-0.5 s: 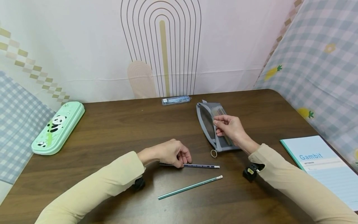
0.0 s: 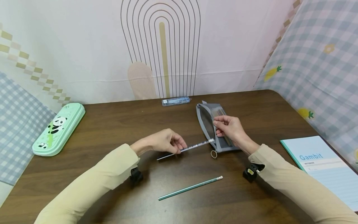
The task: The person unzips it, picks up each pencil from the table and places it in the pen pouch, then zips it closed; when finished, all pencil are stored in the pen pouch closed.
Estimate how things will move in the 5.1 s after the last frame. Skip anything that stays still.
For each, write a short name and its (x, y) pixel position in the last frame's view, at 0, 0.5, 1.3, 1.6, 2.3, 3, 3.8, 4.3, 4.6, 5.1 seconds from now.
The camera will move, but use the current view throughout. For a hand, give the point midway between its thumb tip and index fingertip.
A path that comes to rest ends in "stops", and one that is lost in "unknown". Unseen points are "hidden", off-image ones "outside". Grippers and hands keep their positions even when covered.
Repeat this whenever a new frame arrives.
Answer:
dark purple pencil: (186, 150) (197, 130) hidden hidden hidden hidden hidden hidden hidden hidden
green pencil: (191, 188) (191, 188) (191, 188) (191, 188) (191, 188) (191, 184) (189, 140) (205, 128) (208, 131) (211, 128)
left hand: (183, 151) (199, 129) (210, 124) (208, 132) (194, 185) (191, 183) (192, 138) (206, 124) (209, 125) (210, 123)

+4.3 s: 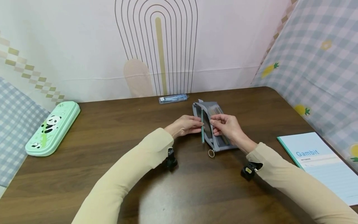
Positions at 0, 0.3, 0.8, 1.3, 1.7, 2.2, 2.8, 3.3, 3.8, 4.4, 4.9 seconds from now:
green pencil: (202, 126) (206, 129) (209, 126) (208, 124) hidden hidden hidden (193, 127) (181, 124) stops
gray mesh pen pouch: (213, 126) (212, 127) (213, 126) (213, 126) (211, 126) (205, 130) (203, 130) (192, 126) (182, 124) stops
left hand: (204, 122) (206, 123) (208, 121) (204, 121) (180, 110) (180, 117) (177, 124) (167, 124) (156, 123) (198, 140) (212, 142)
right hand: (212, 119) (211, 120) (211, 120) (212, 120) (213, 123) (209, 132) (213, 130) (224, 129) (213, 123) (209, 124) (209, 125)

